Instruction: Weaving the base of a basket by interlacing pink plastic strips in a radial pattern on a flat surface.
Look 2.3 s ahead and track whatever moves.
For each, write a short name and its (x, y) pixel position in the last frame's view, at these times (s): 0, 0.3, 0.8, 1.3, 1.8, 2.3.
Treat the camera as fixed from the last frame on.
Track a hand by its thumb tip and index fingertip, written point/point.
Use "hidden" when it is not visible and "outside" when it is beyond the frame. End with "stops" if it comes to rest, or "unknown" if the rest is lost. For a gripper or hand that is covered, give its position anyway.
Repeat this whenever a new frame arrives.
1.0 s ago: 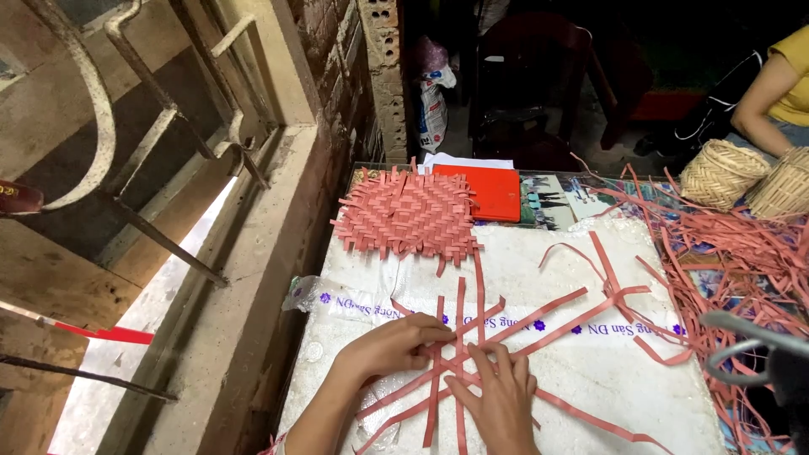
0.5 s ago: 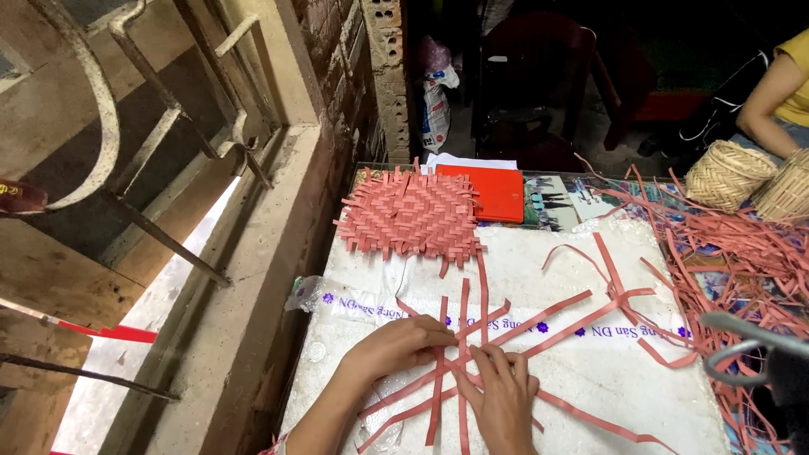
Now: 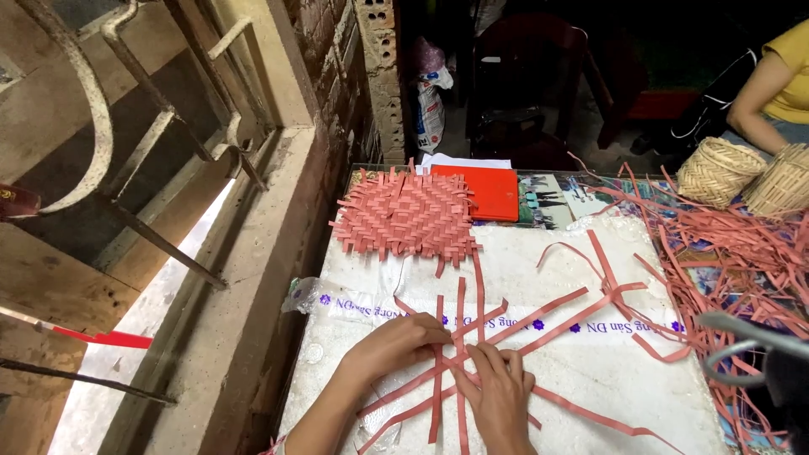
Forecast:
left hand: (424, 351)/(452, 346) (423, 357)/(453, 342) (452, 377)/(469, 344) (457, 364)/(465, 350) (455, 368)/(463, 351) (454, 373)/(462, 356)
right hand: (451, 372)/(464, 350) (453, 376)/(467, 347) (476, 385)/(486, 357) (475, 383)/(485, 358) stops

